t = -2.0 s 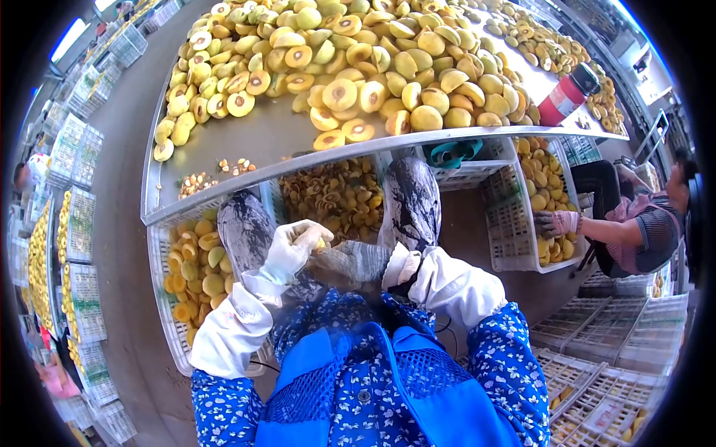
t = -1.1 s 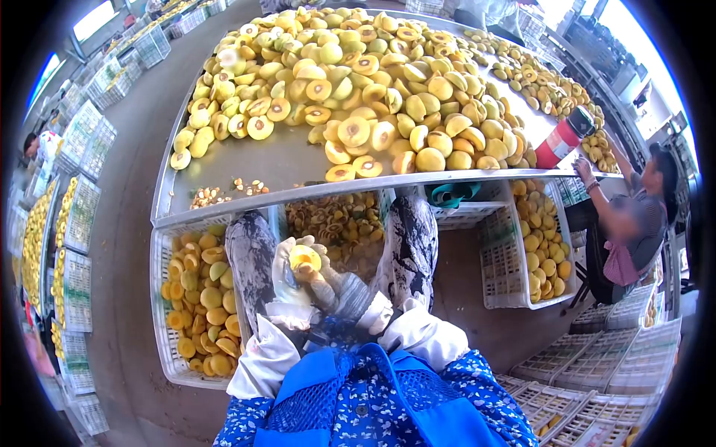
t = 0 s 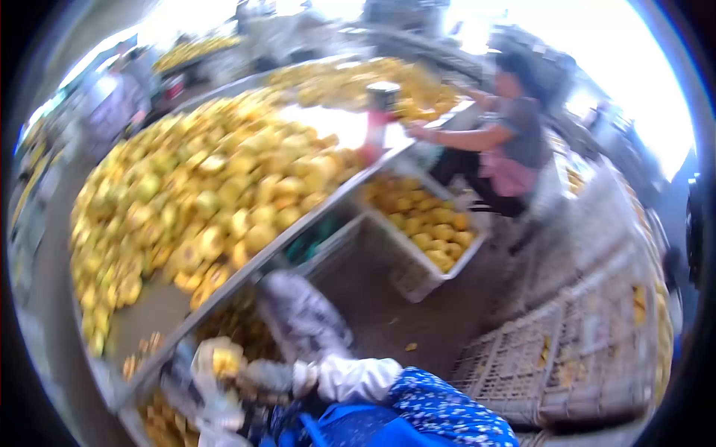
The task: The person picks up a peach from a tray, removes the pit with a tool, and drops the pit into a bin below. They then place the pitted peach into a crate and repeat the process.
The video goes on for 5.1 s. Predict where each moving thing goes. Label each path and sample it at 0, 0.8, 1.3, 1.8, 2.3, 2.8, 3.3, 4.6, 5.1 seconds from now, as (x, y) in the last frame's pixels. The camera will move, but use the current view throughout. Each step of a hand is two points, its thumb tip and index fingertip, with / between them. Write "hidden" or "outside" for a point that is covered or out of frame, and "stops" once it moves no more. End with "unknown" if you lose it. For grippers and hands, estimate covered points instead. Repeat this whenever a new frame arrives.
metal pitting tool: hidden (229, 363) (240, 347) (197, 341) (199, 358) (204, 357) (217, 371) (200, 348) (204, 363)
yellow peach half: (201, 297) (201, 297) (200, 286) (174, 337) (189, 353) (202, 348) (171, 388) hidden hidden
yellow peach half: (217, 277) (217, 277) (217, 277) (217, 277) (217, 277) (217, 277) (217, 277) (198, 344) (204, 354)
left hand: (210, 344)/(224, 345) (168, 320)/(155, 321) (204, 285)/(188, 280) (150, 334)/(170, 321) (164, 348)/(179, 341) (176, 343)/(192, 339) (154, 378)/(160, 378) (169, 351)/(185, 334) (174, 351)/(195, 344)
right hand: (246, 392)/(243, 391) (236, 370)/(243, 362) (242, 354)/(243, 353) (214, 356)/(214, 353) (221, 377)/(202, 359) (207, 362)/(213, 374) (226, 370)/(228, 377) (218, 360)/(206, 349) (209, 363)/(209, 369)

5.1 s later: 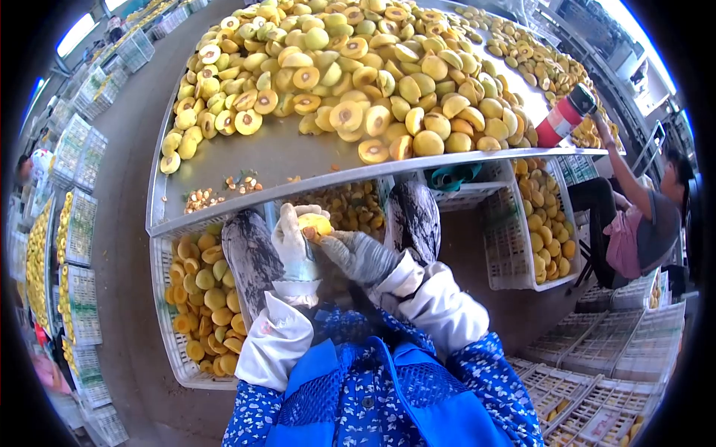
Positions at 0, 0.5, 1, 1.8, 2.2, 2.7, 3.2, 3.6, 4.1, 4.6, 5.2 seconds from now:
metal pitting tool: (313, 236) (313, 249) (308, 265) (311, 261) (312, 278) (329, 245) (338, 245) (322, 215) (325, 228) (337, 233) (328, 239)
yellow peach half: (313, 226) (312, 236) (306, 244) (309, 245) (303, 253) hidden hidden hidden hidden hidden hidden
yellow peach half: (346, 116) (346, 116) (346, 116) (346, 116) (346, 116) (346, 116) (321, 138) (299, 199) (323, 219) (337, 225) (344, 233)
left hand: (285, 207)/(314, 211) (287, 219)/(316, 222) (274, 225)/(314, 227) (282, 231)/(312, 231) (279, 227)/(310, 236) (344, 116)/(330, 83) (330, 130)/(312, 119) (290, 196)/(293, 178) (311, 206)/(322, 199) (321, 203)/(328, 208) (326, 218)/(331, 220)
right hand: (322, 240)/(312, 244) (324, 253)/(320, 270) (319, 276)/(309, 276) (319, 272)/(312, 276) (322, 287)/(321, 299) (336, 254)/(332, 266) (348, 250)/(340, 256) (334, 241)/(328, 232) (338, 254)/(333, 225) (339, 270)/(335, 238) (357, 236)/(338, 259)

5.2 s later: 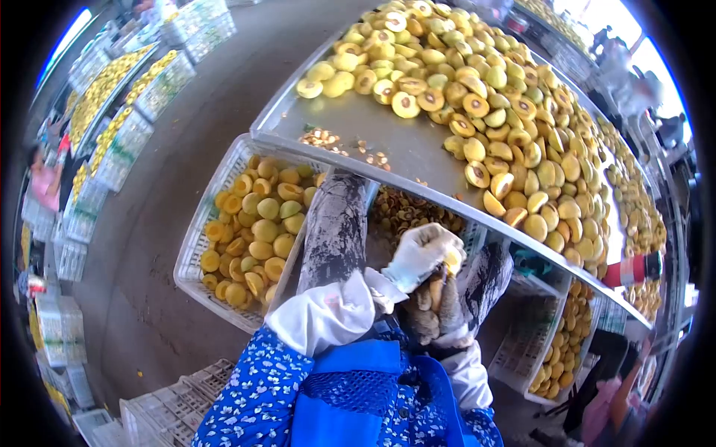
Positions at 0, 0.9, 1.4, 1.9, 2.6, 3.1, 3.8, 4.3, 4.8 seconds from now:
metal pitting tool: (429, 255) (412, 255) (473, 254) (437, 251) (417, 258) (408, 275) (412, 274) (427, 258) (428, 257)
yellow peach half: (478, 174) (478, 174) (479, 181) (421, 223) (425, 251) (425, 268) (419, 259) hidden hidden
left hand: (452, 240)/(453, 244) (479, 159)/(467, 137) (507, 179)/(499, 181) (425, 210)/(435, 209) (427, 216)/(442, 238) (428, 226)/(442, 259) (420, 230)/(444, 246) (404, 148)/(405, 123) (491, 151)/(489, 143)
right hand: (456, 269)/(429, 277) (417, 265)/(415, 272) (482, 271)/(469, 297) (431, 278)/(434, 260) (421, 277)/(408, 269) (407, 285)/(394, 300) (434, 288)/(406, 308) (433, 263)/(414, 286) (434, 270)/(427, 272)

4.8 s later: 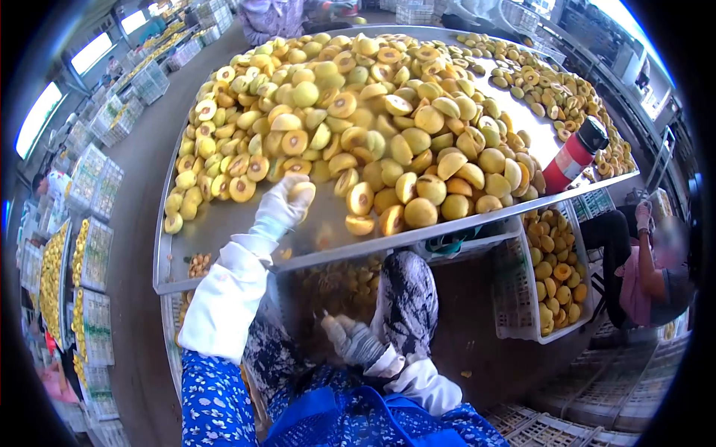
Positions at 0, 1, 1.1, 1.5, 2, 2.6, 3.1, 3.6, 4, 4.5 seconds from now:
metal pitting tool: (321, 315) hidden hidden hidden hidden hidden hidden hidden (322, 309) (340, 295)
yellow peach half: (301, 193) (281, 309) (264, 317) (227, 337) (238, 328) (298, 328) (368, 343) (299, 322) hidden hidden
yellow peach half: (324, 236) (324, 236) (324, 236) (324, 236) (324, 236) (324, 236) (324, 236) (324, 236) (324, 236) (287, 223)
left hand: (311, 190)/(309, 180) (268, 301)/(277, 307) (256, 306)/(266, 313) (213, 330)/(225, 333) (227, 322)/(234, 324) (292, 316)/(304, 318) (429, 361)/(436, 354) (284, 306)/(309, 314) (206, 294)/(194, 284) (288, 213)/(297, 207)
right hand: (333, 323)/(328, 328) (314, 327)/(308, 314) (315, 328)/(309, 313) (292, 340)/(286, 325) (288, 343)/(286, 328) (294, 358)/(299, 347) (338, 349)/(336, 348) (293, 350)/(290, 348) (322, 316)/(319, 336) (342, 305)/(337, 316)

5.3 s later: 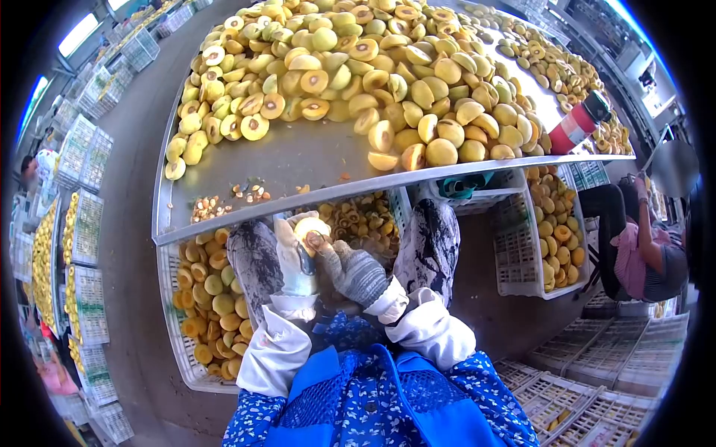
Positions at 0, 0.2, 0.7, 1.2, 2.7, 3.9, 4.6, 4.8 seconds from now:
metal pitting tool: (317, 241) (320, 250) (322, 270) (340, 248) (325, 230) (341, 221) (334, 246) (342, 258)
yellow peach half: (311, 234) (317, 239) (326, 259) (280, 242) (270, 273) hidden hidden hidden
yellow peach half: (380, 136) (380, 136) (380, 136) (380, 136) (380, 136) (325, 214) (331, 236) (337, 245)
left hand: (279, 222)/(310, 219) (291, 221)/(320, 225) (313, 233)/(330, 245) (244, 231)/(283, 221) (256, 259)/(259, 253) (313, 204)/(318, 191) (303, 229)/(324, 223) (311, 227)/(337, 229)
right hand: (329, 266)/(320, 245) (334, 266)/(328, 255) (335, 268)/(332, 288) (336, 261)/(331, 270) (320, 257)/(317, 258) (353, 253)/(349, 229) (344, 275)/(341, 254) (349, 271)/(339, 275)

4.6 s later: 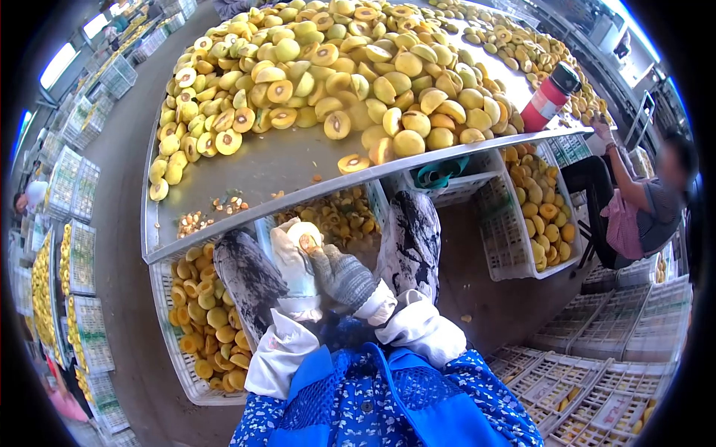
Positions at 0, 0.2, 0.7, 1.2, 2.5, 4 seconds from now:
metal pitting tool: (309, 245) (315, 254) (332, 246) (334, 249) (316, 252) (313, 265)
yellow peach half: (304, 236) (310, 243) (211, 257) hidden hidden hidden
yellow peach half: (354, 164) (354, 164) (354, 164) (356, 156) (301, 249) hidden
left hand: (276, 230)/(297, 224) (283, 227)/(309, 227) (219, 237)/(217, 233) (364, 158)/(347, 141) (283, 235)/(298, 226) (229, 210)/(216, 203)
right hand: (322, 272)/(317, 252) (322, 266)/(315, 272) (344, 250)/(335, 277) (340, 257)/(333, 272) (322, 278)/(320, 263) (320, 267)/(327, 291)

